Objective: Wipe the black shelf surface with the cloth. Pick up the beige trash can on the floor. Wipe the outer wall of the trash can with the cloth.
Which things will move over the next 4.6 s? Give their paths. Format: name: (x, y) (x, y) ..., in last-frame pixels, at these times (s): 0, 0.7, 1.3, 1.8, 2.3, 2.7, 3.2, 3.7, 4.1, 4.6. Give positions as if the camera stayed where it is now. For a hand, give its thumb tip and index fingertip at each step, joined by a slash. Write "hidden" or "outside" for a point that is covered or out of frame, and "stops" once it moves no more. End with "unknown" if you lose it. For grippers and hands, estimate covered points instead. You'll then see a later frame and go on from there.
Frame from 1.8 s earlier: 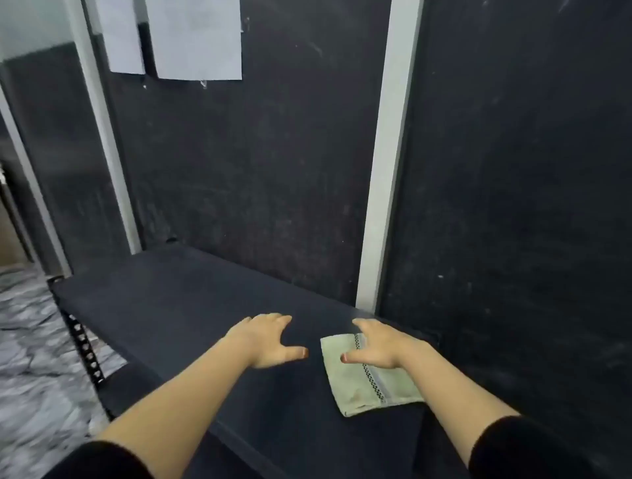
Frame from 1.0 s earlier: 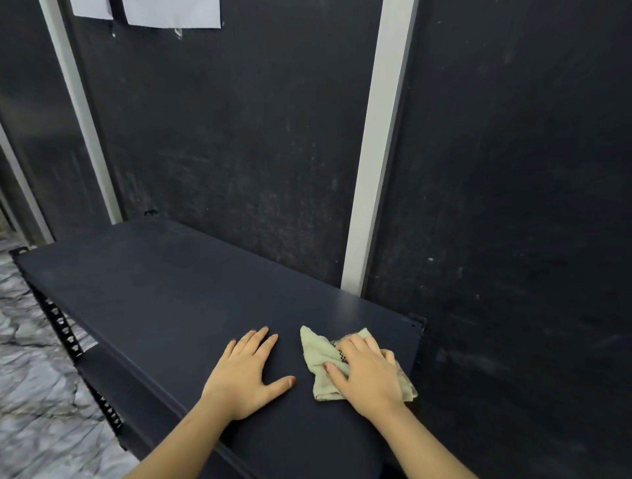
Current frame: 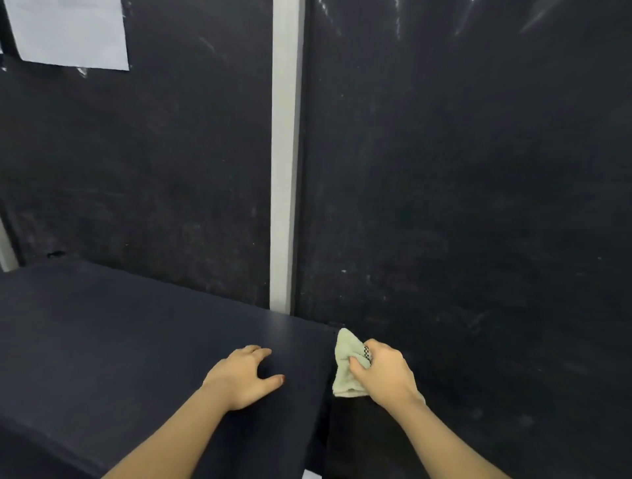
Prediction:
pale green cloth: (350, 365) outside outside outside outside outside outside outside outside outside
left hand: (284, 374)/(272, 343) (471, 459)/(440, 418) outside outside outside outside outside outside outside outside
right hand: (353, 355)/(361, 360) (528, 473)/outside outside outside outside outside outside outside outside outside

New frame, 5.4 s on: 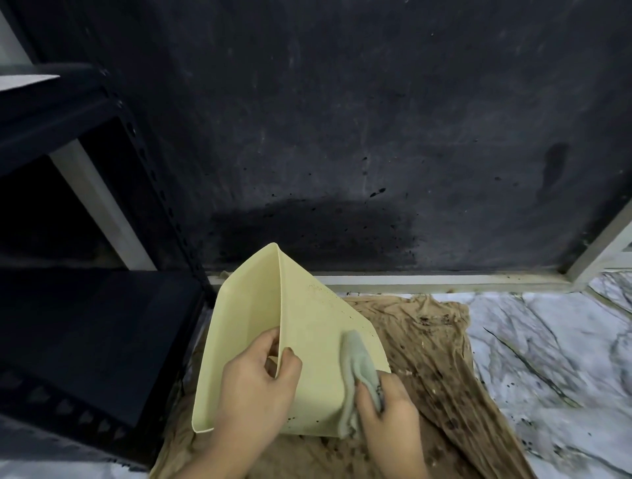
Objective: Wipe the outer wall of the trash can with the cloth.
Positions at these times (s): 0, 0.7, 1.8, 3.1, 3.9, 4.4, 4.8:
pale green cloth: (357, 377) (367, 342) (332, 331) (335, 312) (390, 388) (347, 312) (401, 324)
beige plastic trash can: (288, 351) (292, 352) (315, 359) (313, 363) (311, 375) (311, 370) (310, 369)
left hand: (289, 347)/(304, 338) (299, 361)/(309, 345) (315, 343)/(326, 323) (312, 349)/(323, 326) (304, 320)/(313, 305) (312, 330)/(319, 308) (303, 325)/(309, 305)
right hand: (355, 384)/(358, 387) (371, 341)/(371, 353) (333, 342)/(327, 325) (341, 319)/(334, 312) (385, 398)/(380, 388) (352, 318)/(346, 311) (405, 322)/(407, 342)

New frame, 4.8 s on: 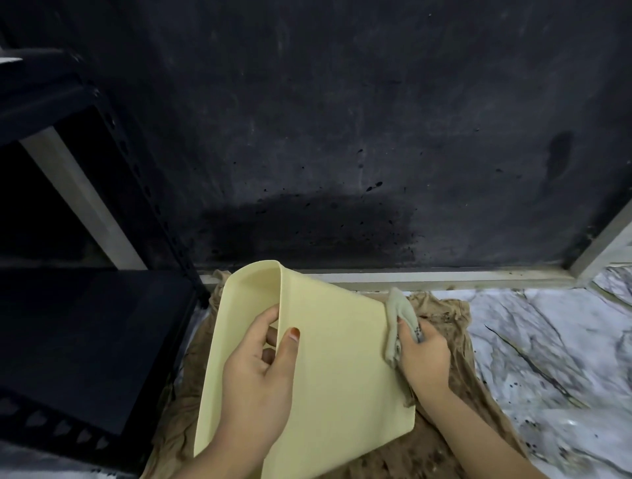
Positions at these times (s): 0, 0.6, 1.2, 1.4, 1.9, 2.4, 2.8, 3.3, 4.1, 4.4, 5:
pale green cloth: (400, 324) (330, 332) (421, 323) (432, 357) (399, 363) (355, 311) (388, 309) (424, 349) (349, 352) (334, 318) (414, 355)
beige plastic trash can: (306, 370) (309, 372) (319, 371) (321, 372) (315, 372) (317, 352) (318, 352) (318, 354) (313, 351) (310, 352) (303, 353)
left hand: (294, 328)/(300, 306) (305, 334)/(310, 307) (319, 346)/(327, 312) (323, 327)/(320, 294) (309, 289)/(313, 302) (332, 314)/(337, 309) (325, 327)/(333, 306) (320, 341)/(325, 280) (302, 310)/(318, 308) (299, 303)/(309, 305) (286, 311)/(300, 310)
right hand: (404, 321)/(406, 343) (335, 346)/(325, 324) (424, 324)/(418, 340) (430, 359)/(431, 360) (390, 368)/(394, 356) (360, 323)/(350, 314) (391, 299)/(397, 321) (426, 349)/(429, 362) (351, 360)/(344, 341) (339, 316)/(337, 324) (414, 357)/(416, 354)

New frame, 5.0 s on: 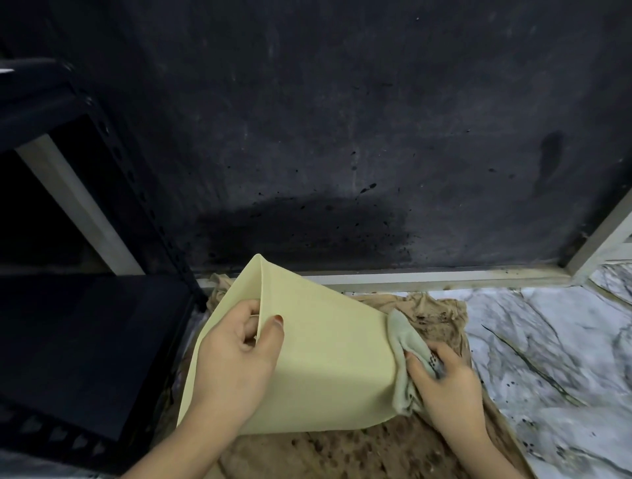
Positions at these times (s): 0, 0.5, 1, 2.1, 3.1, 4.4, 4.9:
pale green cloth: (408, 356) (308, 326) (379, 316) (337, 361) (432, 347) (337, 363) (366, 346)
beige plastic trash can: (294, 356) (302, 357) (302, 357) (316, 354) (321, 360) (304, 356) (305, 361)
left hand: (277, 314)/(291, 313) (288, 324)/(301, 316) (278, 322)/(293, 317) (282, 292)/(297, 288) (300, 323)/(316, 310) (307, 331)/(300, 354) (304, 331)/(305, 326)
right hand: (408, 358)/(409, 355) (311, 329)/(304, 319) (382, 308)/(381, 317) (337, 362)/(338, 344) (434, 344)/(439, 364) (341, 366)/(338, 346) (369, 340)/(377, 360)

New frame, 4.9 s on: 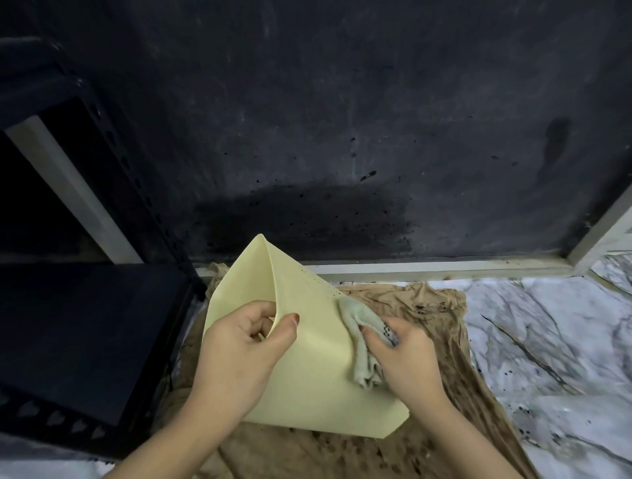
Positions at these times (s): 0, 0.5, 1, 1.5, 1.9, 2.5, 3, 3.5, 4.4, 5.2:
pale green cloth: (363, 334) (404, 380) (317, 318) (357, 349) (354, 352) (337, 303) (392, 363) (325, 305) (399, 361) (339, 299)
beige plastic trash can: (300, 348) (301, 348) (300, 349) (297, 358) (299, 348) (300, 340) (296, 339) (302, 342) (302, 358) (309, 361)
left hand: (299, 317)/(301, 313) (292, 322)/(295, 324) (305, 336)/(309, 326) (284, 327)/(300, 311) (280, 318)/(293, 302) (290, 321)/(300, 306) (283, 319)/(293, 306) (301, 339)/(311, 324) (294, 305)/(309, 289) (295, 306)/(316, 306)
right hand: (366, 328)/(374, 348) (404, 376)/(406, 385) (320, 315)/(322, 329) (357, 352)/(353, 353) (354, 356)/(352, 348) (340, 305)/(340, 314) (392, 367)/(397, 382) (327, 307)/(322, 306) (400, 368)/(403, 375) (344, 306)/(337, 294)

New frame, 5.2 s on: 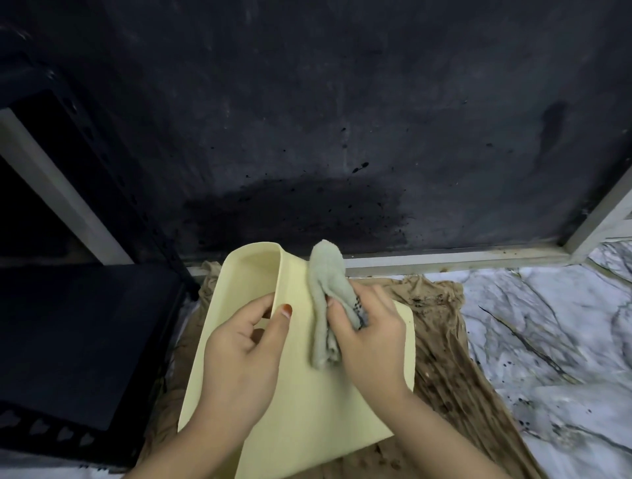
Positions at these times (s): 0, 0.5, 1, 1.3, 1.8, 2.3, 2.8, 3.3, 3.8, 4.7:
pale green cloth: (331, 295) (404, 336) (333, 318) (355, 288) (430, 326) (432, 349) (336, 325) (396, 318) (373, 339) (417, 342)
beige plastic trash can: (299, 360) (291, 364) (298, 366) (298, 367) (310, 365) (309, 372) (293, 346) (289, 345) (293, 342) (293, 348)
left hand: (284, 303)/(306, 303) (275, 306)/(297, 309) (295, 315)/(313, 309) (306, 318)/(318, 305) (312, 325)/(325, 292) (308, 292)/(302, 307) (304, 307)/(309, 308) (292, 307)/(299, 299) (301, 313)/(305, 293) (265, 301)/(277, 274)
right hand: (335, 303)/(329, 289) (404, 337)/(402, 347) (335, 324)/(331, 307) (358, 281)/(363, 304) (430, 317)/(435, 340) (433, 344)/(429, 346) (345, 331)/(337, 325) (396, 313)/(401, 327) (377, 339)/(373, 344) (424, 342)/(436, 360)

